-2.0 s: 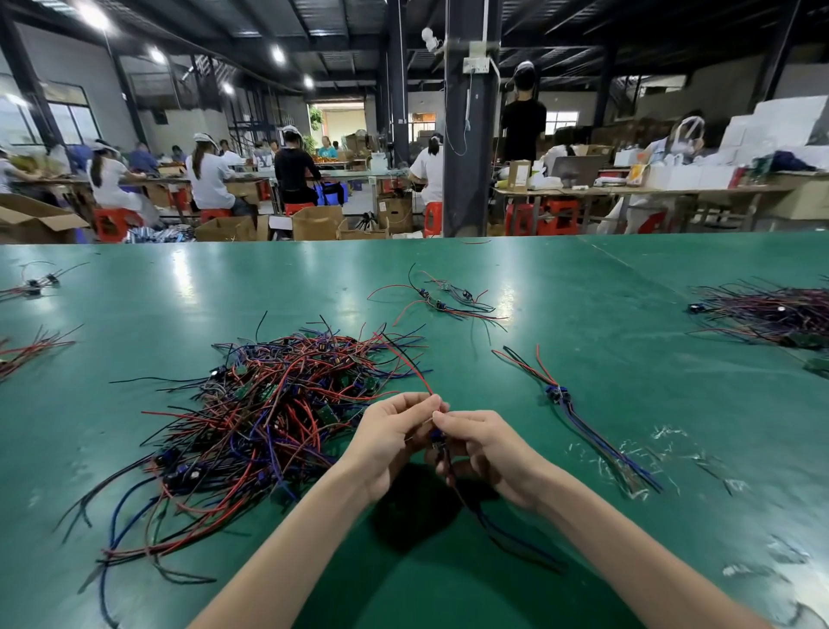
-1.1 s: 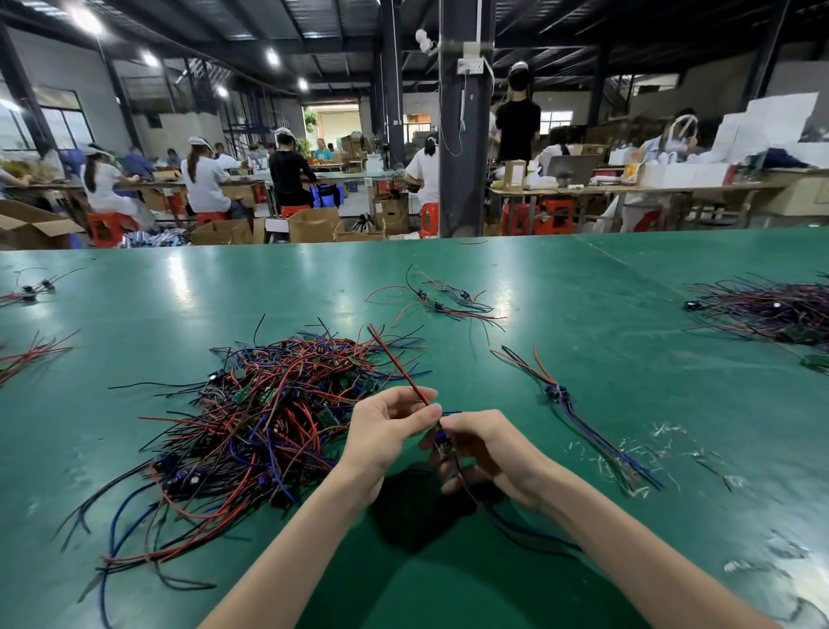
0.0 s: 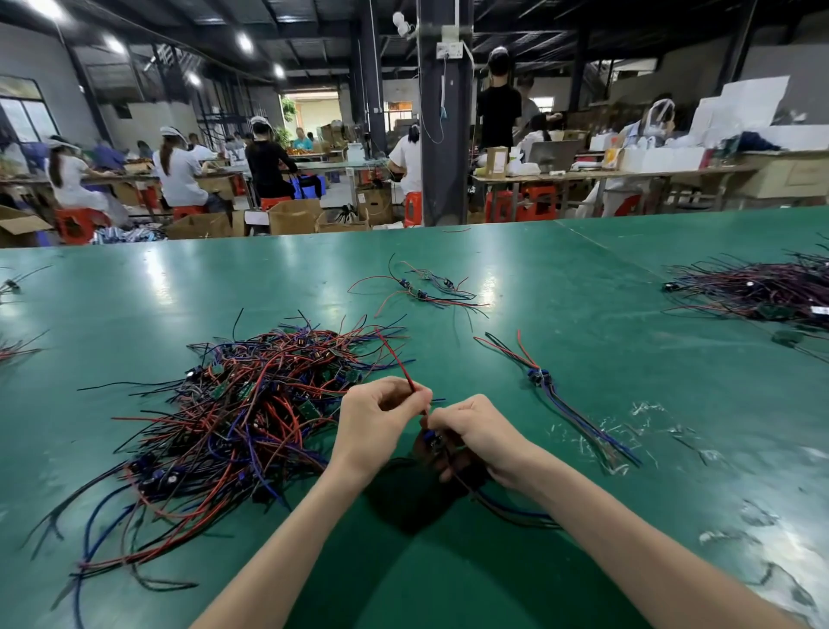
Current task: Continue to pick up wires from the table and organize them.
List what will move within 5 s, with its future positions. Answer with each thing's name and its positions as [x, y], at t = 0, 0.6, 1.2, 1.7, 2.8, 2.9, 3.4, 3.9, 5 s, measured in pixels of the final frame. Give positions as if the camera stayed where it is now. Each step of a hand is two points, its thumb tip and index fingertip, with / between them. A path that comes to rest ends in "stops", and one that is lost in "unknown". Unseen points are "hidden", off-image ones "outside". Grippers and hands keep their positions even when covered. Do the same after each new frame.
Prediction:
left hand: [429, 393]/[430, 402] [411, 373]/[410, 391] [389, 363]/[392, 383] [381, 356]/[384, 377] [358, 343]/[366, 360] [352, 341]/[363, 359] [335, 340]/[350, 353] [335, 344]/[339, 356] [344, 344]/[351, 357]
right hand: [424, 427]/[425, 446] [420, 428]/[421, 448] [417, 424]/[417, 451] [424, 425]/[424, 452] [432, 422]/[432, 449] [430, 424]/[430, 450] [418, 431]/[418, 456] [412, 434]/[413, 462] [416, 436]/[415, 466]

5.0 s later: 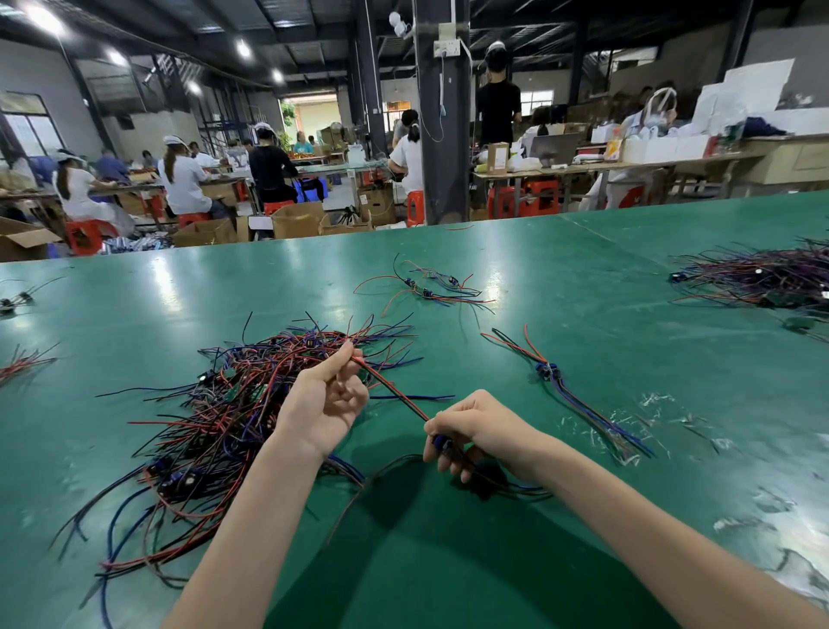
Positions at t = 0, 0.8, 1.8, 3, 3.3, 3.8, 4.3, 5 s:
small circuit module with red, black and blue wires: [442, 442] [435, 454] [447, 400] [447, 383] [448, 381] [473, 371] [491, 365] [497, 372]
left hand: [353, 343]/[361, 356] [351, 350]/[353, 360] [428, 386]/[443, 390] [457, 415]/[469, 411] [457, 413]/[470, 413] [485, 425]/[495, 433] [505, 445]/[522, 445] [508, 442]/[529, 462]
right hand: [427, 432]/[428, 462] [414, 441]/[418, 473] [438, 380]/[424, 395] [437, 402]/[427, 372] [436, 399]/[430, 369] [455, 387]/[458, 361] [475, 380]/[478, 363] [479, 383]/[483, 375]

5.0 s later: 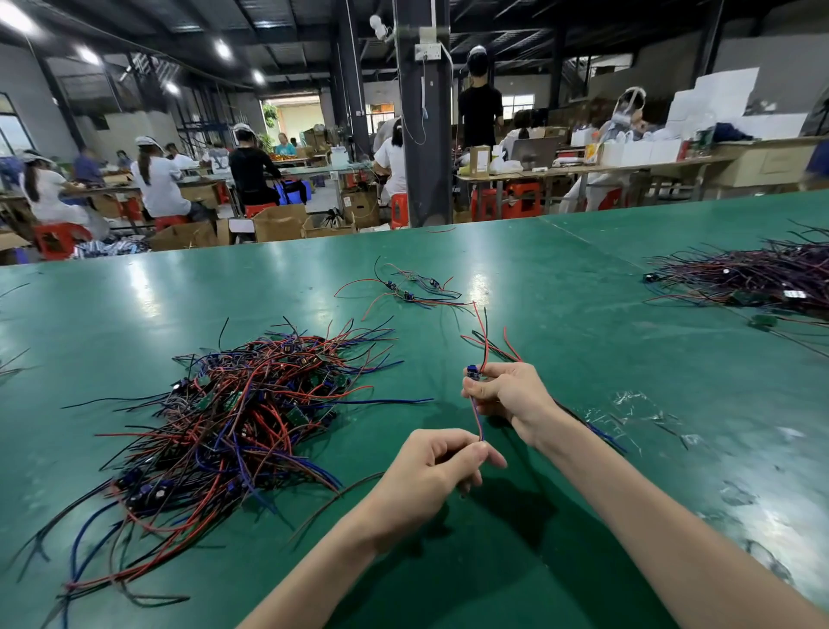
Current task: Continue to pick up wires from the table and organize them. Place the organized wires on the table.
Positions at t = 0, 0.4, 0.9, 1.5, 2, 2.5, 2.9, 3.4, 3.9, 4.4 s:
small circuit module with red, black and blue wires: [473, 374] [471, 373] [467, 364] [459, 374] [505, 359] [523, 371] stops
left hand: [483, 443]/[504, 462] [490, 466]/[513, 461] [474, 423]/[486, 442] [479, 446]/[494, 451] [528, 502]/[541, 507] [427, 426]/[435, 428] [265, 400]/[264, 364] [262, 382]/[245, 383] [226, 338]/[224, 346] [275, 383]/[284, 364]
right hand: [457, 385]/[461, 376] [458, 388]/[461, 377] [454, 376]/[452, 371] [448, 390]/[445, 380] [498, 374]/[501, 354] [534, 380]/[534, 364] [512, 381]/[504, 361] [453, 399]/[447, 387] [450, 397]/[439, 386] [446, 400]/[435, 393]

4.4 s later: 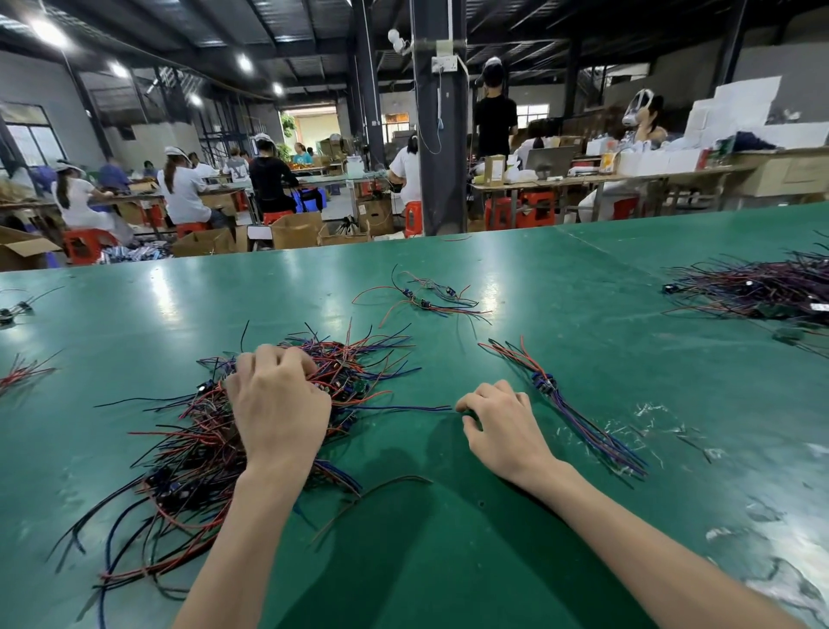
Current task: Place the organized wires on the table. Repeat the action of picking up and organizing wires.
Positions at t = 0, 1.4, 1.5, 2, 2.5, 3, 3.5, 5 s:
small circuit module with red and black wires: hidden [460, 397] [462, 397] [465, 389] [477, 376] [485, 387] [484, 381] [449, 311]
left hand: [298, 387]/[307, 369] [451, 410]/[451, 403] [454, 411]/[455, 405] [437, 408]/[442, 401] [458, 434]/[462, 419] [473, 439]/[495, 447] [464, 440]/[485, 427] [328, 389]/[328, 389]
right hand: [464, 408]/[453, 401] [451, 385]/[436, 388] [454, 384]/[444, 380] [464, 386]/[455, 366] [477, 373]/[475, 351] [483, 382]/[480, 368] [483, 376]/[481, 376] [477, 394]/[477, 412]

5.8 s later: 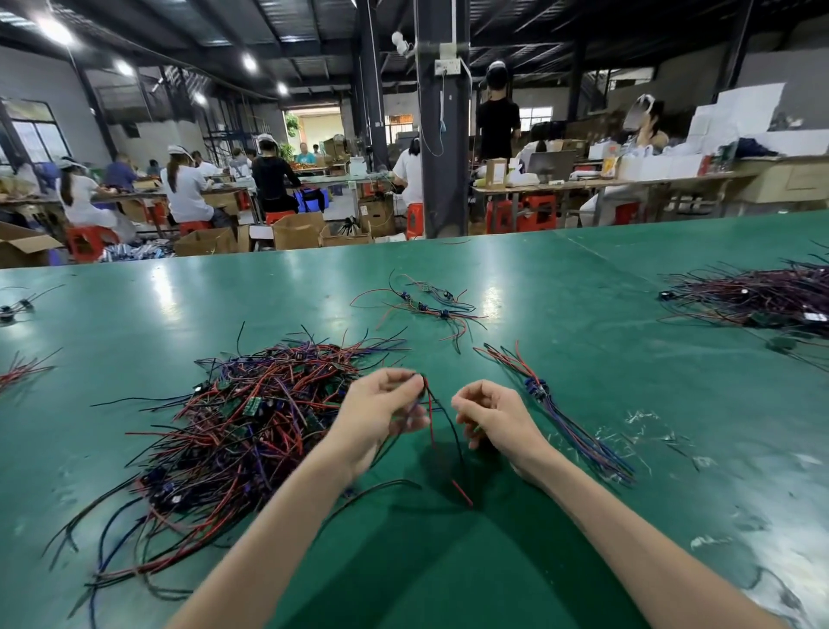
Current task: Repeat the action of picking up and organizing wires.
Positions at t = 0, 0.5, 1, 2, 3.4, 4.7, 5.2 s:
small circuit module with red, black and blue wires: [417, 386] [422, 413] [434, 414] [432, 431] [392, 406] [367, 396] [400, 421]
loose gray-brown wire: [361, 493] hidden hidden hidden hidden [458, 350] [468, 352]
left hand: [420, 385]/[422, 384] [421, 401]/[425, 412] [437, 409]/[440, 417] [442, 412]/[445, 416] [390, 381]/[394, 391] [361, 375]/[367, 386] [406, 397]/[405, 406]
right hand: [453, 402]/[455, 405] [420, 428]/[421, 400] [441, 397]/[435, 399] [433, 399]/[418, 405] [415, 429]/[414, 434] [438, 377]/[465, 364] [401, 410]/[393, 429]

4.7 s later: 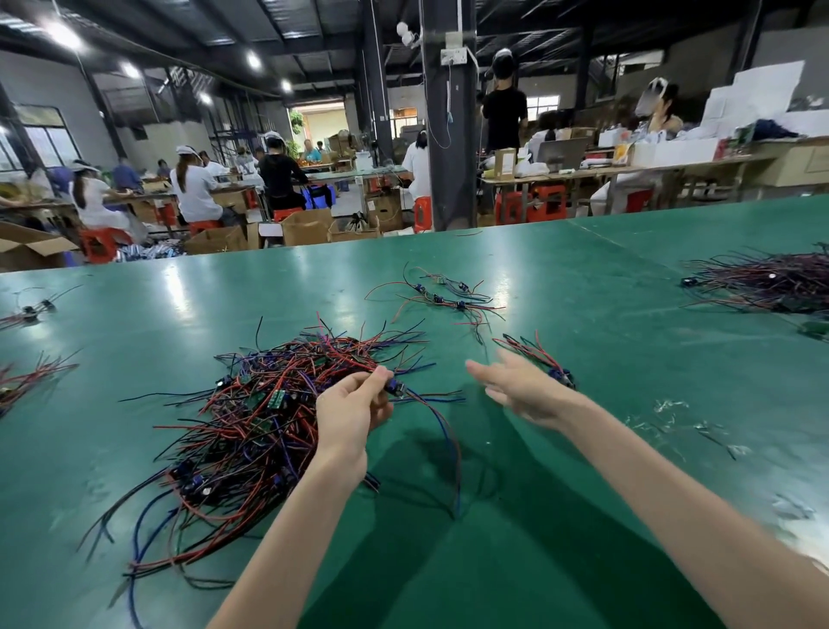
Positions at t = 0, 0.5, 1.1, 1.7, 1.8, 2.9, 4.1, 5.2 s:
small circuit module with red, black and blue wires: [394, 386] [431, 411] [433, 424] [431, 411] [434, 399] outside hidden hidden
small circuit module with red, black and blue wires: hidden hidden hidden hidden hidden hidden [320, 239] [476, 420]
left hand: [385, 367]/[392, 377] [433, 388]/[432, 397] [423, 382]/[429, 386] [427, 383]/[428, 391] [424, 368]/[424, 376] [314, 384]/[318, 380] [315, 221]/[326, 229] [476, 410]/[482, 412]
right hand: [462, 367]/[487, 355] [428, 400]/[421, 419] [424, 422]/[427, 429] [430, 414]/[431, 416] [451, 376]/[442, 406] [476, 409]/[460, 411] [477, 413]/[460, 412] [458, 389]/[460, 400]

